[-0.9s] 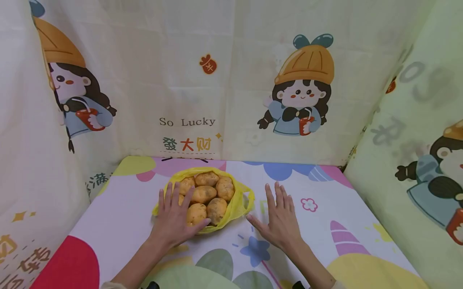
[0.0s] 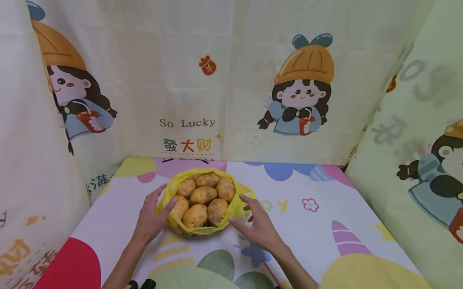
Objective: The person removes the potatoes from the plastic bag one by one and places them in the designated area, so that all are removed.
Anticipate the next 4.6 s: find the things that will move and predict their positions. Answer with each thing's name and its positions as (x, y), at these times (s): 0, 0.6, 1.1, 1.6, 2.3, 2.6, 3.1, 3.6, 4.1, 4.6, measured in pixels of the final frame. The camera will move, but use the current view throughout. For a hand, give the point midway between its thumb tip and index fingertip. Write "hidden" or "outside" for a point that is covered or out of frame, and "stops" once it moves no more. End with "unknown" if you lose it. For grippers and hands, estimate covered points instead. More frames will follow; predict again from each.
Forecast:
potato with dark patches: (218, 211) (218, 211) (218, 211) (217, 211) (217, 211) (218, 211) (218, 206) (227, 200) (238, 197) (251, 194)
left hand: (168, 192) (174, 186) (177, 190) (173, 193) stops
right hand: (234, 209) (221, 209) (219, 210) (217, 212) (218, 211) (218, 212) (219, 207) (228, 202) (239, 199) (252, 197)

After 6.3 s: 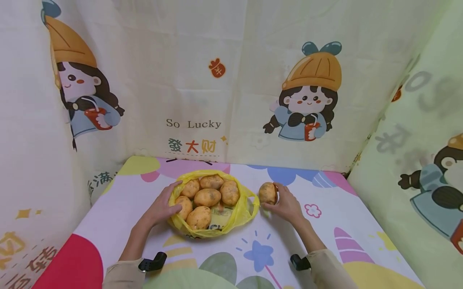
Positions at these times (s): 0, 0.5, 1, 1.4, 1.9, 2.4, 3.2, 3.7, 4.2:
right hand: (269, 196) (270, 195) (270, 195) (269, 191) (263, 190) (252, 191) (234, 194) (230, 193) (228, 193)

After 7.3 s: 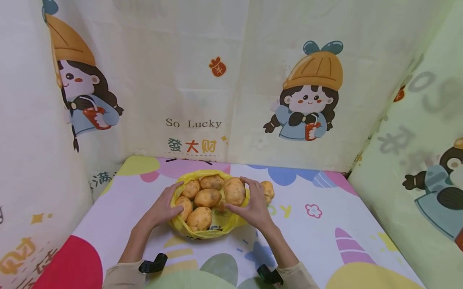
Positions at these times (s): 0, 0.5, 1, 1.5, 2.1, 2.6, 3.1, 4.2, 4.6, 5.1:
oval brownish potato: (234, 192) (240, 192) (246, 197) (256, 200) (269, 200) (276, 197) (282, 197) stops
right hand: (233, 194) (238, 195) (245, 200) (254, 203) (269, 202) (277, 200) (283, 199) (287, 197) stops

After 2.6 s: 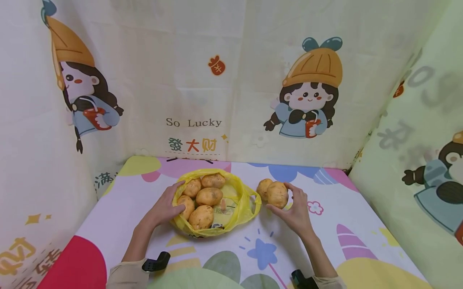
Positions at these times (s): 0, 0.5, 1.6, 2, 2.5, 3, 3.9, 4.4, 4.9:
oval brownish potato: (277, 195) (283, 195) (287, 194) stops
right hand: (278, 197) (284, 196) (288, 195) (289, 194) (289, 195) (289, 193) (272, 196) (262, 199) (253, 203)

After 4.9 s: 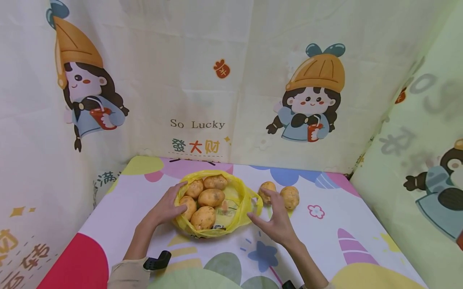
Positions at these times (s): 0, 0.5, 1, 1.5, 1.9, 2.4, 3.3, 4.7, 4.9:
large golden potato: (203, 218) (203, 218) (203, 218) (203, 218) (203, 218) (203, 218) (203, 218) (209, 216) (212, 216)
right hand: (255, 204) (241, 208) (230, 209) (219, 218) (213, 219) (208, 218) (205, 219) (211, 216) (214, 216)

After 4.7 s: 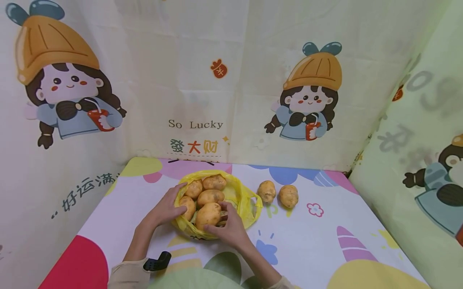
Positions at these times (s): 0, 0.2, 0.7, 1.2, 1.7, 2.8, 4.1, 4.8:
large golden potato: (208, 216) (211, 216) (219, 216) (230, 215) (242, 215) (266, 217) (294, 218) (306, 216)
right hand: (210, 216) (213, 215) (221, 216) (232, 216) (244, 215) (270, 217) (298, 219) (311, 217)

